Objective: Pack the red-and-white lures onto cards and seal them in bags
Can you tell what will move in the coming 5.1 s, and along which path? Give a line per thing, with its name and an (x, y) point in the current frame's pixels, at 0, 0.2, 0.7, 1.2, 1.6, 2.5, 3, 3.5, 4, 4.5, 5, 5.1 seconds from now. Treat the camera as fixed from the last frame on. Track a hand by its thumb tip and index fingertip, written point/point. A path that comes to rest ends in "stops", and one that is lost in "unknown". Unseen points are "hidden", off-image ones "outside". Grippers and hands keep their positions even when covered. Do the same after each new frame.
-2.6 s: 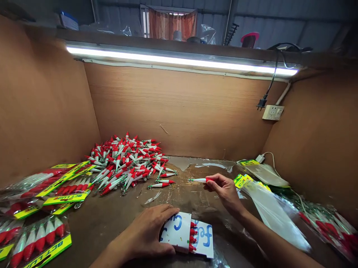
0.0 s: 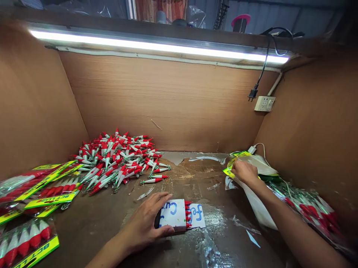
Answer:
white card sleeve with blue lettering: (180, 215) (178, 220) (178, 220) (178, 220) (178, 220) (178, 220) (171, 221) (182, 231) (196, 189) (189, 196) (180, 216) (178, 217)
clear bag with yellow header: (241, 179) (228, 165) (167, 207) (161, 206) (161, 207) (153, 235) (144, 218) (154, 206) (154, 205) (154, 212) (159, 220) (157, 222)
bunch of red-and-white lures: (189, 219) (189, 220) (189, 220) (189, 220) (189, 220) (189, 220) hidden hidden hidden (189, 194) (183, 212) (183, 213)
left hand: (170, 229)/(173, 196) (169, 213)/(170, 189) (172, 206)/(175, 194) (167, 196)/(166, 194) (165, 196)/(165, 194) (167, 205)/(165, 216) (151, 189)/(157, 193) (151, 191)/(157, 192) (150, 192)/(155, 192) (154, 197)/(156, 205) (158, 205)/(164, 204) (160, 207)/(165, 204)
right hand: (233, 169)/(234, 170) (224, 163)/(223, 164) (179, 216)/(172, 211) (194, 183)/(195, 185) (194, 184)/(192, 188) (183, 202)/(184, 203) (180, 218)/(177, 191) (195, 231)/(176, 213) (204, 217)/(193, 195) (204, 207)/(191, 177) (203, 223)/(180, 192) (202, 225)/(180, 193)

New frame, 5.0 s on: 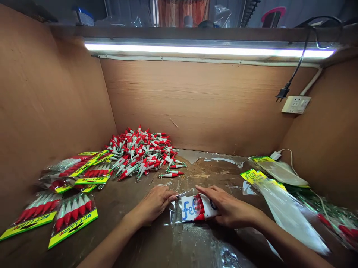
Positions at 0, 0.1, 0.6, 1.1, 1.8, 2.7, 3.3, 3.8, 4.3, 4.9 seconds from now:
white card sleeve with blue lettering: (200, 208) (199, 209) (200, 213) (200, 210) (198, 209) (193, 210) (192, 216) (202, 209) (216, 200) (225, 173)
clear bag with yellow header: (176, 211) (174, 212) (157, 207) (161, 205) (160, 203) (158, 204) (157, 205) hidden hidden (203, 224)
bunch of red-and-white lures: (199, 207) (198, 208) (193, 213) (192, 205) (188, 209) (181, 212) hidden hidden hidden (203, 224)
left hand: (176, 197)/(180, 197) (177, 199)/(181, 197) (197, 225)/(189, 207) (192, 219)/(191, 220) (190, 226)/(191, 194) (193, 234)/(193, 195) (194, 241)/(199, 198) unknown
right hand: (218, 220)/(197, 187) (218, 222)/(197, 188) (210, 229)/(191, 201) (207, 228)/(192, 199) (203, 232)/(193, 192) (193, 233)/(190, 201) (188, 240)/(187, 194) (219, 186)/(227, 157) (213, 185)/(205, 173) (223, 167)/(226, 159)

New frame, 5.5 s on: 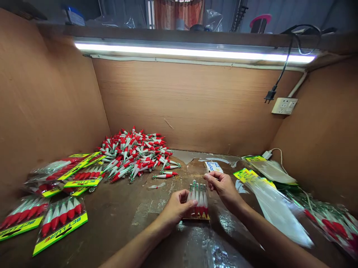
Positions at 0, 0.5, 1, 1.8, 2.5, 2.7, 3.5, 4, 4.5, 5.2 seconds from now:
clear bag with yellow header: (196, 203) (194, 196) (192, 197) (193, 211) (192, 213) (193, 216) (195, 219) (191, 213) (190, 216) (188, 217)
bunch of red-and-white lures: (197, 203) (194, 193) (193, 194) (194, 207) (193, 207) (194, 209) (196, 214) (192, 207) (192, 211) (190, 211)
left hand: (198, 201)/(197, 198) (193, 194)/(190, 192) (191, 190)/(191, 189) (196, 197)/(193, 198) (196, 197)/(194, 197) (197, 199)/(195, 197) (200, 210)/(196, 202) (201, 204)/(198, 207) (196, 203)/(193, 202) (196, 202)/(192, 204)
right hand: (206, 175)/(205, 180) (194, 194)/(194, 194) (195, 192)/(193, 192) (202, 180)/(200, 182) (201, 188)/(199, 188) (202, 189)/(201, 190) (202, 190)/(197, 191) (201, 188)/(197, 182) (200, 190)/(196, 189) (199, 191)/(196, 191)

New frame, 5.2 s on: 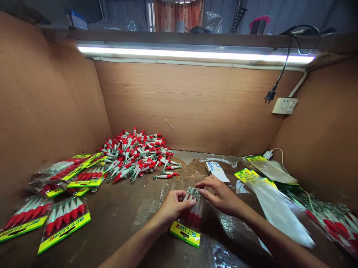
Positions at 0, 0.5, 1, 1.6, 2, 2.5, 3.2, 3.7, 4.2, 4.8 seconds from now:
clear bag with yellow header: (189, 216) (190, 218) (191, 216) (195, 208) (197, 216) (196, 210) (197, 224) (198, 227) (196, 228) (195, 216)
bunch of red-and-white lures: (191, 211) (192, 212) (192, 210) (196, 203) (197, 211) (197, 206) (197, 221) (196, 224) (195, 225) (194, 212)
left hand: (197, 202)/(193, 203) (199, 203)/(193, 205) (200, 209)/(200, 210) (199, 201)/(202, 202) (198, 197)/(203, 195) (196, 198)/(191, 201) (190, 187)/(194, 189) (188, 195)/(193, 199) (190, 193)/(195, 191) (186, 181)/(190, 178)
right hand: (200, 190)/(197, 190) (200, 190)/(197, 193) (200, 188)/(198, 192) (204, 178)/(204, 186) (203, 179)/(206, 190) (201, 183)/(201, 188) (199, 187)/(200, 192) (193, 190)/(189, 192) (195, 172)/(195, 176) (237, 164)/(229, 161)

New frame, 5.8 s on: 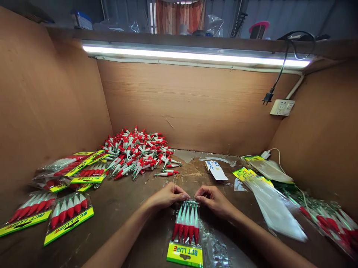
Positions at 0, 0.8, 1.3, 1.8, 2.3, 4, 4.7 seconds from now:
white card sleeve with blue lettering: (216, 170) (216, 170) (216, 170) (216, 170) (216, 170) (214, 169) (181, 217)
clear bag with yellow header: (187, 229) (185, 233) (186, 233) (185, 233) (190, 222) (62, 158) (62, 158)
bunch of red-and-white lures: (187, 224) (186, 227) (186, 228) (187, 227) (190, 218) (65, 156) (65, 156)
left hand: (191, 197)/(191, 202) (189, 214)/(192, 204) (187, 216)/(192, 204) (182, 221)/(185, 192) (188, 204)/(187, 197) (121, 157)/(119, 150) (175, 237)/(186, 205)
right hand: (197, 197)/(197, 200) (197, 202)/(195, 205) (201, 209)/(194, 213) (203, 213)/(199, 211) (199, 202)/(196, 196) (223, 181)/(218, 169) (168, 175)/(167, 176)

